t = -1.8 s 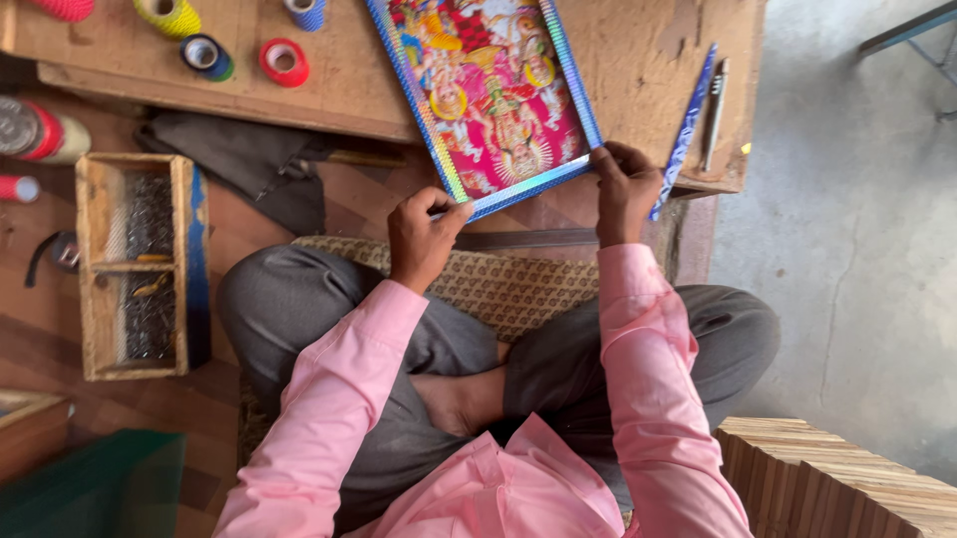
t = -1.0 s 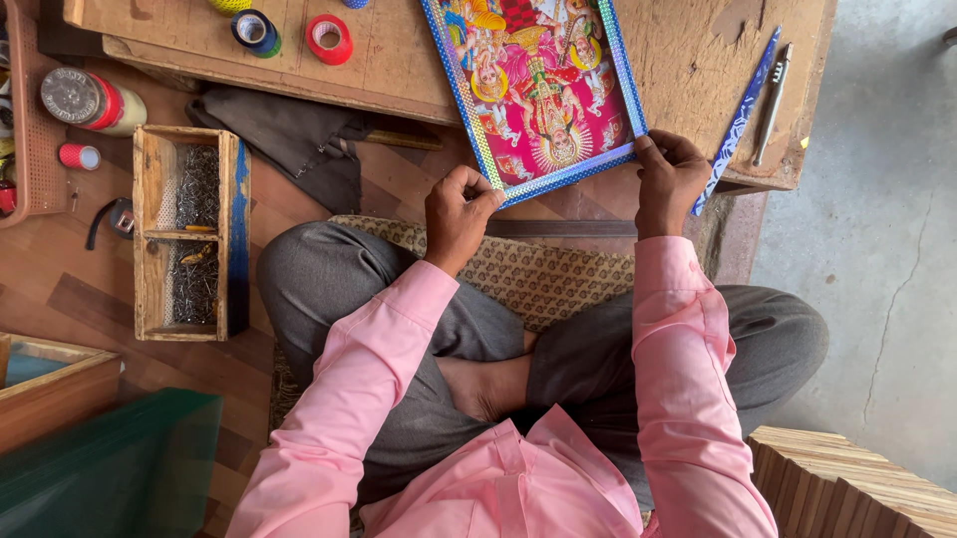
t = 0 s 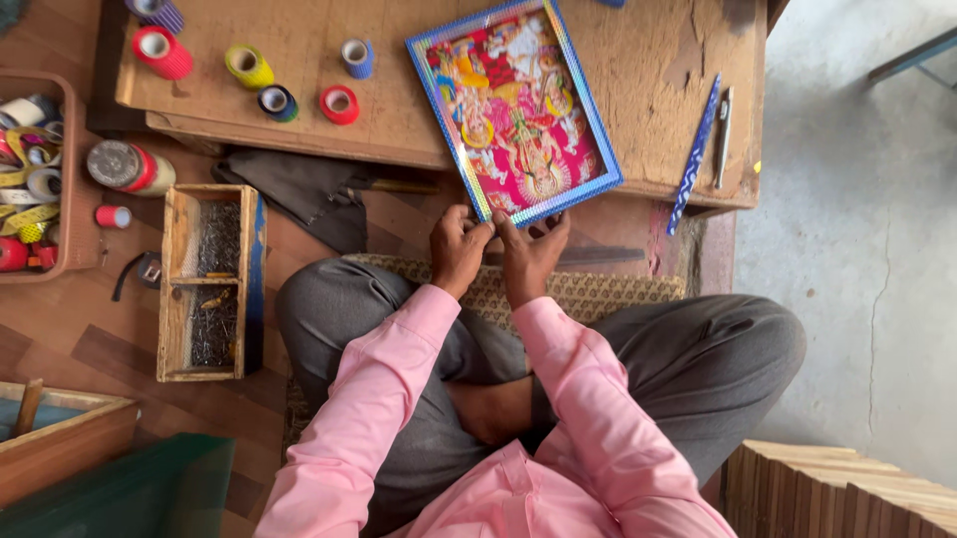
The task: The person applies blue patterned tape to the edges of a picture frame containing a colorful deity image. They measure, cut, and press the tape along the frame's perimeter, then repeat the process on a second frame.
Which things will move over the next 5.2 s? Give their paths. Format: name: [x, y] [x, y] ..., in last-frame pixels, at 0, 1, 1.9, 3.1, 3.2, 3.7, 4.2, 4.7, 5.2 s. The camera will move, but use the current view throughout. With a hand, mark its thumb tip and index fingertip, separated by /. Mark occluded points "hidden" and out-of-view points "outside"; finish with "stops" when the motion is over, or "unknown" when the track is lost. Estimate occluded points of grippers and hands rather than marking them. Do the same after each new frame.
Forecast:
blue-bordered picture frame with pink deity image: [513, 114] [512, 118] [510, 115] [512, 118] [513, 117] [516, 117] [516, 117] [515, 116] [548, 48]
blade wrapped in blue patterned tape: [694, 152] [699, 148] [513, 270] hidden hidden [657, 136] [694, 140] stops
small nearly empty tape roll: hidden hidden hidden [475, 233] [475, 231] [447, 198] [418, 162] [388, 125] [388, 125]
left hand: [491, 220]/[480, 216] [484, 221]/[475, 216] [476, 217]/[477, 230] [471, 215]/[478, 222] [468, 212]/[477, 221] [464, 198]/[439, 177] [415, 118]/[389, 66] [506, 214]/[507, 212] [466, 177]/[484, 176]
right hand: [494, 208]/[560, 193] [681, 165]/[672, 172] [496, 236]/[495, 207] [497, 240]/[496, 209] [496, 241]/[496, 210] [652, 160]/[657, 146] [639, 146]/[652, 148] [620, 152]/[625, 162] [644, 116]/[630, 124]

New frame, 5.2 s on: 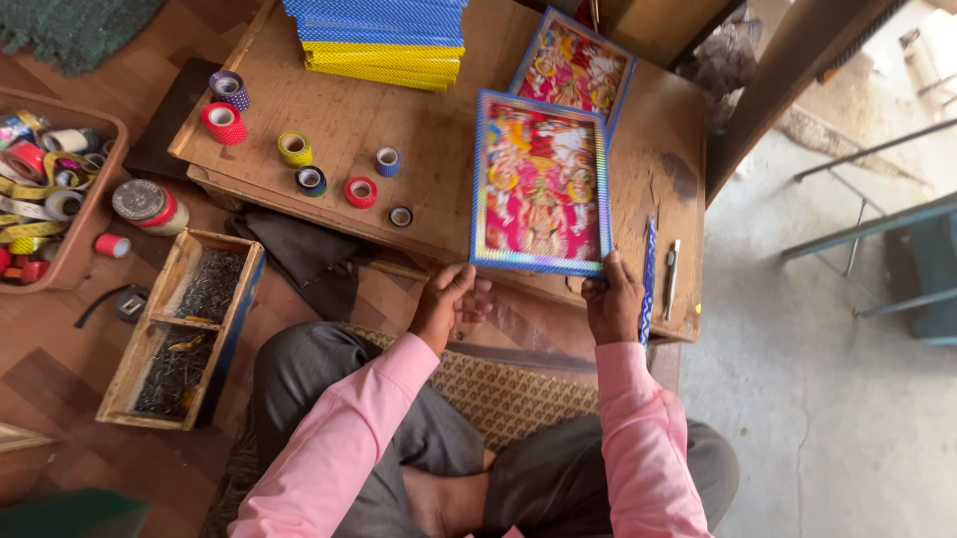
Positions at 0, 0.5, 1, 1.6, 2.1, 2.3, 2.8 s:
blue-bordered picture frame with pink deity image: [541, 184] [575, 77] [566, 86] stops
wooden picture frame with red deity image: hidden hidden hidden outside outside [835, 516] [658, 292]
left hand: [465, 270]/[479, 272] [506, 295]/[503, 298] [510, 306]/[503, 305] [508, 341]/[506, 331] [508, 340]/[505, 331] [504, 339]/[497, 328] [453, 275]/[443, 264]
right hand: [614, 249]/[602, 253] [600, 103]/[598, 108] [605, 216]/[604, 208] outside outside outside [722, 327]/[711, 303]

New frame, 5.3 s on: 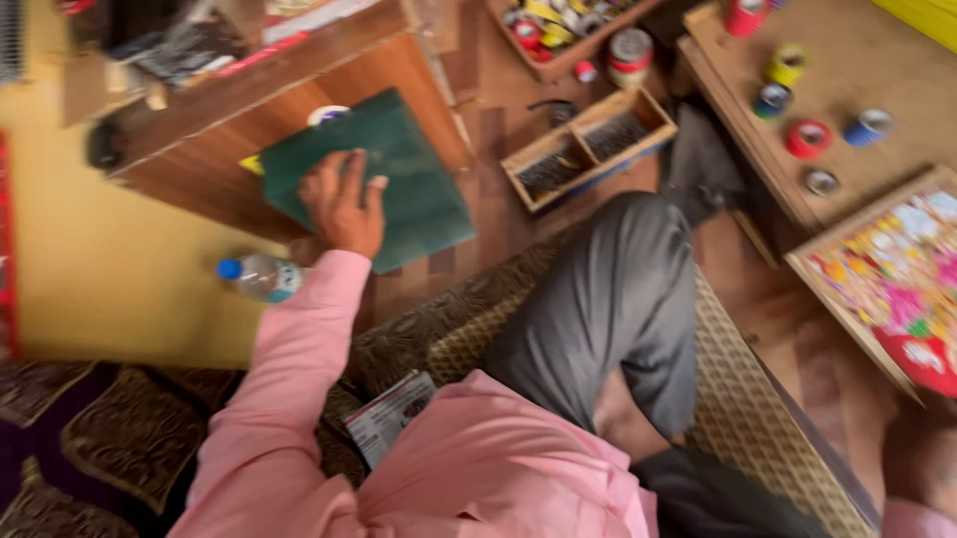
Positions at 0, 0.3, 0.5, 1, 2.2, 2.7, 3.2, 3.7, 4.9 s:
wooden picture frame with red deity image: [905, 284] [898, 284] [894, 283] [907, 282] outside outside outside outside outside
clear glass pane: [371, 179] [363, 179] [361, 181] [363, 185] [849, 169] outside outside outside outside
left hand: [379, 185]/[361, 156] [386, 187]/[362, 153] [383, 188]/[363, 157] [408, 161]/[388, 126] outside [871, 243]/[876, 162] [805, 278]/[837, 232] [819, 280]/[849, 236] [883, 223]/outside

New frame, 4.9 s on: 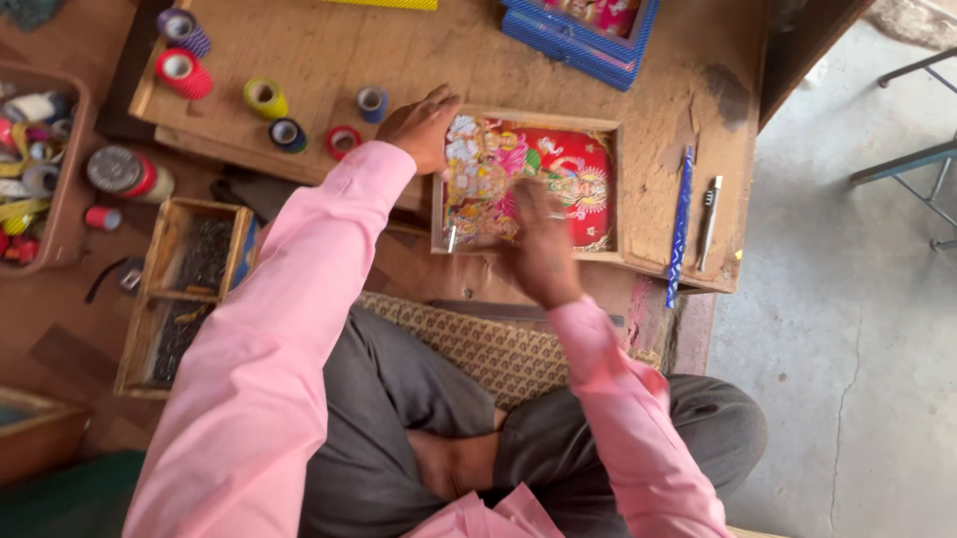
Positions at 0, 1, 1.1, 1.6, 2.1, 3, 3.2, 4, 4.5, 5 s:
blue dotted tape roll: [372, 105] [372, 105] [372, 105] [372, 105] [372, 105] [372, 105] [372, 105] [372, 105] [451, 150] [506, 304]
left hand: [446, 175]/[454, 103] [440, 157]/[451, 106] [443, 138]/[451, 106] [440, 166]/[453, 104] [446, 196]/[452, 159] [444, 253]/[443, 237] [444, 253]/[442, 236] [390, 163]/[374, 138] [441, 169]/[439, 157] [499, 322]/[497, 312]
right hand: [486, 241]/[520, 185] [490, 165]/[549, 119] [427, 194]/[482, 136] [523, 224]/[588, 186] [595, 270]/[618, 239] [599, 262]/[615, 245] [599, 261]/[613, 245] [601, 255]/[634, 229] [592, 263]/[607, 240] [522, 319]/[518, 300]

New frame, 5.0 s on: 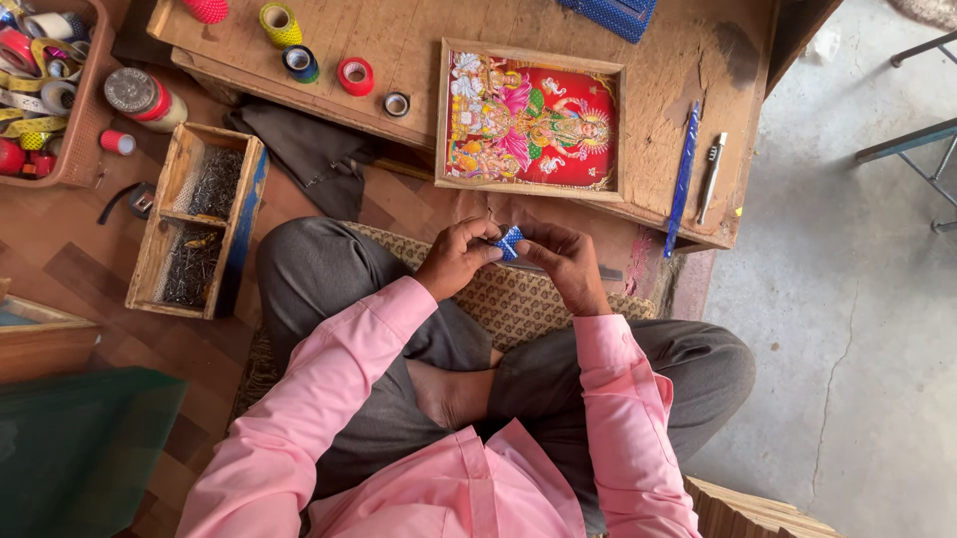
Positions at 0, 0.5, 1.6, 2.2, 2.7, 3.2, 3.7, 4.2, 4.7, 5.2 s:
blue dotted tape roll: [507, 244] [504, 242] [409, 195] [414, 186] [420, 191] [419, 184] [419, 185] [423, 197] stops
left hand: [499, 253]/[498, 243] [509, 254]/[497, 243] [442, 184]/[424, 181] [447, 180]/[436, 168] [444, 188]/[431, 170] [442, 178]/[429, 168] [441, 178]/[428, 171] [440, 177]/[438, 178] stops
right hand: [522, 246]/[519, 230] [520, 239]/[520, 239] [621, 195]/[623, 200] [624, 193]/[622, 201] [622, 193]/[624, 201] [620, 192]/[622, 201] [618, 191]/[625, 198] [623, 194]/[625, 191] [465, 215]/[473, 175] [522, 222]/[574, 175]

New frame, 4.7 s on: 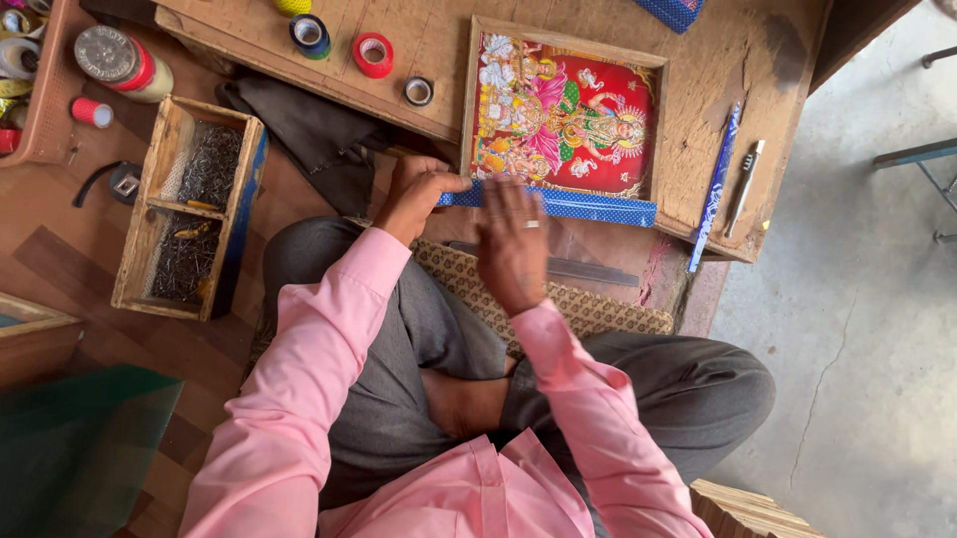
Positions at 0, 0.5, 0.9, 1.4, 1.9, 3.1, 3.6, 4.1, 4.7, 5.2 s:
wooden picture frame with red deity image: [565, 120] [561, 117] [565, 118] [569, 118] [569, 114] [569, 117] [572, 119] [585, 134] [645, 175] [562, 233]
blue dotted tape roll: [447, 197] [447, 198] [451, 200] hidden hidden [442, 191] [456, 201] [470, 212] [564, 318] hidden
clear glass pane: [565, 120] [561, 117] [565, 118] [569, 118] [569, 114] [569, 117] [572, 119] [585, 134] [645, 175] [562, 233]
left hand: [468, 177]/[463, 174] [469, 182]/[460, 178] [470, 182]/[462, 170] [497, 192]/[487, 148] [492, 191]/[489, 150] [543, 203]/[502, 151] [498, 199]/[502, 160] [506, 156]/[476, 140] [549, 214]/[509, 158] [509, 219]/[464, 179]
right hand: [490, 223]/[504, 182] [549, 233]/[611, 187] [614, 200]/[638, 191] [622, 204]/[647, 176] [621, 206]/[651, 174] [609, 210]/[648, 176] [656, 213]/[651, 178] [656, 206]/[676, 198] [654, 238]/[659, 226] [627, 255]/[624, 232]

